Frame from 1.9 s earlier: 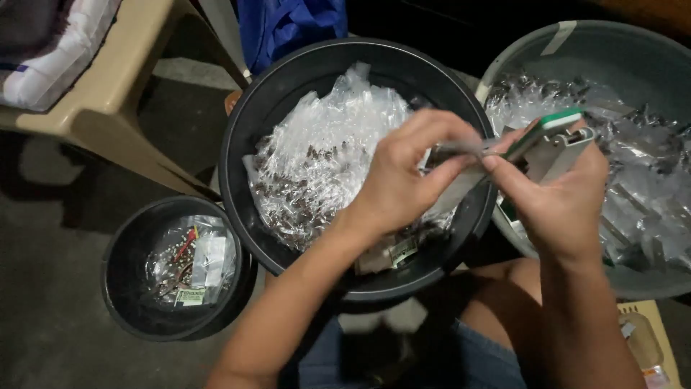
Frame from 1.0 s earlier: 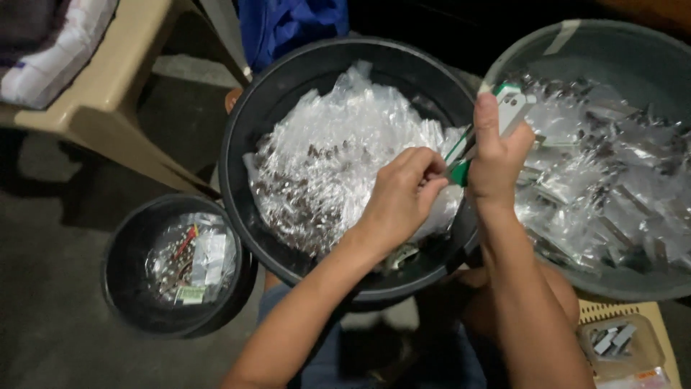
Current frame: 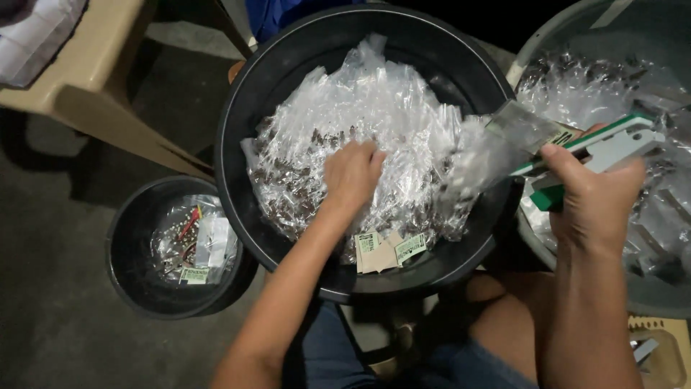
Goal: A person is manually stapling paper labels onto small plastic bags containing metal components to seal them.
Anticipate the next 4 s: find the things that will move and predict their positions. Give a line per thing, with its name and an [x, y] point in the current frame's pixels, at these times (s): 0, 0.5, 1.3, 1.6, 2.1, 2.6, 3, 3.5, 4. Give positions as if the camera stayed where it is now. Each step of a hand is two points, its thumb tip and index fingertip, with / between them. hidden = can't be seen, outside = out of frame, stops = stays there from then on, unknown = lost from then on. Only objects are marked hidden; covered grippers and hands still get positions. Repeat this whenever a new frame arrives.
green and grey stapler: [599, 155] [581, 159] [530, 171] [538, 173] [591, 160] [515, 122] [495, 130] [506, 177] [477, 191]
clear bags of small parts with paper label: [502, 146] [485, 160] [435, 189] [445, 211] [423, 195] [430, 201] [442, 214] [435, 194] [429, 188]
left hand: [384, 150]/[374, 173] [370, 148]/[373, 153] [449, 166]/[449, 110] [447, 192]/[463, 191] [434, 178]/[434, 154] [434, 190]/[422, 176] [446, 199]/[433, 187] [434, 187]/[413, 168] [420, 188]/[423, 172]
right hand: [546, 143]/[589, 144] [528, 157]/[562, 150] [454, 173]/[492, 158] [460, 179]/[498, 160] [555, 121]/[572, 124] [482, 102]/[488, 134] [472, 109]/[478, 137] [454, 186]/[482, 174] [440, 191]/[463, 186]

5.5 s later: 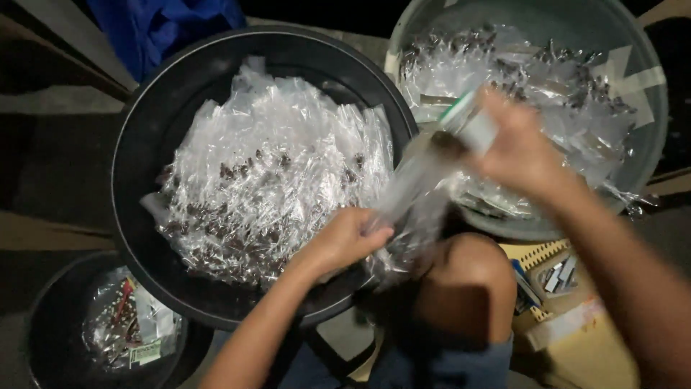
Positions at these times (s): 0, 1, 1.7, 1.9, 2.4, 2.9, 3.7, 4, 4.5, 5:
green and grey stapler: [469, 121] hidden [351, 198] [391, 151] [445, 131] [382, 152] [400, 154] [416, 135] [389, 115] [423, 110]
green printed paper label: hidden hidden [317, 178] [345, 162] [392, 140] [328, 164] [329, 190] [314, 171] [340, 188] [357, 129]
clear bags of small parts: hidden hidden hidden hidden hidden [299, 179] [321, 229] [325, 208] [348, 221] [348, 158]
left hand: [389, 241]/[382, 243] [317, 254]/[324, 244] [308, 165]/[296, 156] [304, 159]/[301, 156] [293, 185]/[295, 182] [281, 135]/[281, 143] [330, 203]/[329, 183] [318, 182]/[305, 164] [350, 194]/[344, 178] [331, 145]/[331, 141]
right hand: [455, 153]/[458, 124] [512, 93]/[522, 93] [339, 195]/[341, 188] [362, 174]/[378, 158] [410, 141]/[434, 130] [350, 167]/[369, 154] [355, 178]/[374, 150] [417, 115]/[410, 111] [370, 104]/[375, 123] [378, 132]/[403, 113]

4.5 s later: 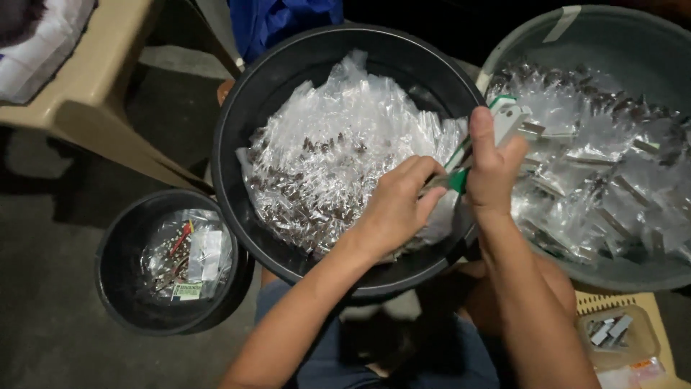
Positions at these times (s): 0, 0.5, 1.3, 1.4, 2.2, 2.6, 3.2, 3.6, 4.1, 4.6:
green and grey stapler: [497, 128] [534, 130] [476, 154] [473, 149] [506, 144] [512, 142] [480, 143] [534, 144] [543, 154] [493, 166]
green printed paper label: [438, 182] [460, 134] [425, 156] [423, 149] [433, 158] [427, 157] [428, 186] [470, 138] [480, 144] [427, 162]
clear bags of small parts: [437, 214] [444, 159] [424, 188] [422, 184] [417, 194] [421, 192] [427, 212] [437, 163] [446, 169] [413, 189]
left hand: [445, 190]/[446, 173] [431, 143]/[431, 140] [400, 125]/[380, 124] [415, 137]/[394, 131] [424, 164]/[431, 161] [408, 164]/[402, 149] [424, 193]/[420, 182] [394, 123]/[397, 114] [339, 143]/[333, 149] [355, 119]/[348, 120]
right hand: [483, 114]/[478, 133] [482, 141]/[510, 129] [447, 157]/[464, 145] [440, 151]/[458, 138] [444, 156]/[459, 148] [471, 139]/[484, 128] [455, 132]/[469, 145] [484, 155]/[507, 145] [502, 154]/[530, 148] [449, 171]/[468, 159]

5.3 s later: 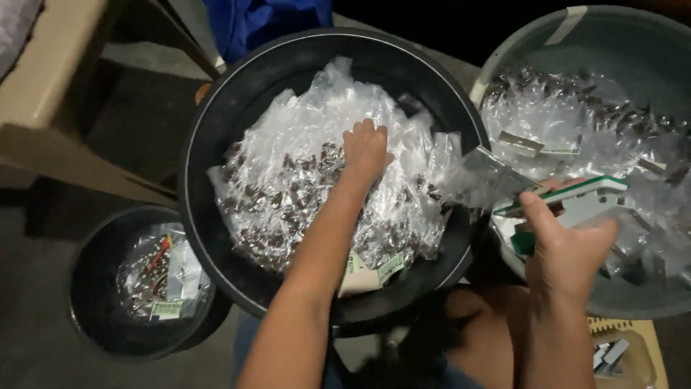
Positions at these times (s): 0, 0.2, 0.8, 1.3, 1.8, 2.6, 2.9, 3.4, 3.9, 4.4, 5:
green and grey stapler: [578, 205] [573, 208] [484, 188] [543, 210] [532, 222] [493, 144] [479, 154] [506, 182] [446, 220] [473, 205] [463, 210]
green printed paper label: [499, 173] [505, 175] [428, 176] [440, 181] [427, 224] [413, 212] [416, 213] [405, 192] [412, 196] [420, 215] [422, 224]
clear bags of small parts: [470, 186] [464, 192] [415, 207] [418, 228] [407, 269] [418, 245] [423, 244] [406, 231] [412, 233] [382, 211] [411, 253]
left hand: [390, 155]/[381, 137] [367, 144]/[376, 150] [410, 131]/[405, 134] [445, 217]/[425, 154] [435, 257]/[452, 229] [422, 218]/[420, 198] [426, 219]/[421, 204] [403, 207]/[383, 186] [421, 224]/[391, 169] [384, 182]/[381, 141] [416, 245]/[428, 173]
right hand: [527, 194]/[563, 190] [525, 195]/[555, 193] [445, 190]/[463, 183] [476, 200]/[503, 191] [461, 217]/[493, 202] [469, 129]/[470, 154] [453, 136]/[457, 163] [454, 182]/[473, 189] [429, 217]/[440, 211] [434, 217]/[454, 206] [440, 236]/[455, 206]

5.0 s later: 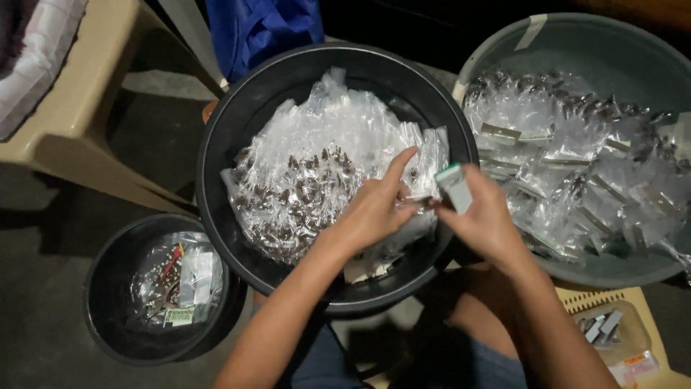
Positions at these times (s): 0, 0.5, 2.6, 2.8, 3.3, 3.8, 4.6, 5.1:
green and grey stapler: [455, 189] [477, 186] hidden [527, 151] [546, 155] [526, 166] [496, 184] [503, 196]
green printed paper label: hidden hidden hidden [412, 226] [487, 152] [470, 162] [444, 180] [445, 209]
clear bags of small parts: hidden hidden hidden hidden hidden [383, 179] [427, 208] [429, 231]
left hand: [414, 219]/[420, 153] [423, 214]/[418, 197] [388, 261]/[386, 252] [396, 219]/[395, 234] [398, 188]/[381, 196] [387, 163]/[385, 173] [440, 184]/[440, 175] [445, 208]/[462, 195]

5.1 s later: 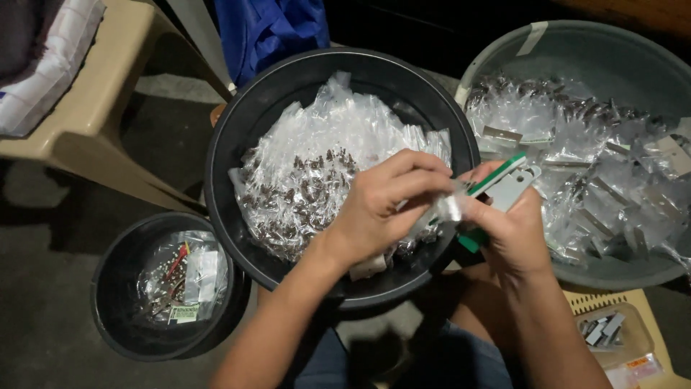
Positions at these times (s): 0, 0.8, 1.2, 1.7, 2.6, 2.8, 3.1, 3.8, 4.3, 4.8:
green and grey stapler: [501, 189] [479, 156] [471, 158] [536, 151] [446, 166] [448, 160] [473, 154] [489, 160] [459, 131] [520, 138]
green printed paper label: [445, 201] [425, 201] [417, 205] [470, 141] [410, 175] [409, 164] [407, 160] [415, 173] [417, 188] [454, 127]
clear bags of small parts: [430, 221] [426, 225] [417, 231] [451, 165] [411, 203] [410, 195] [404, 191] [405, 212] [422, 215] [438, 155]
left hand: [445, 199]/[461, 185] [436, 213]/[424, 198] [426, 213]/[419, 198] [385, 131]/[375, 141] [382, 166]/[384, 162] [391, 192]/[393, 184] [385, 187]/[388, 177] [400, 183]/[406, 171] [419, 192]/[414, 186] [432, 134]/[436, 119]
right hand: [446, 199]/[470, 181] [468, 145]/[456, 161] [444, 155]/[451, 165] [494, 150]/[516, 143] [428, 179]/[441, 164] [423, 166]/[435, 154] [428, 163]/[446, 151] [438, 170]/[462, 162] [440, 118]/[447, 152] [476, 141]/[495, 136]

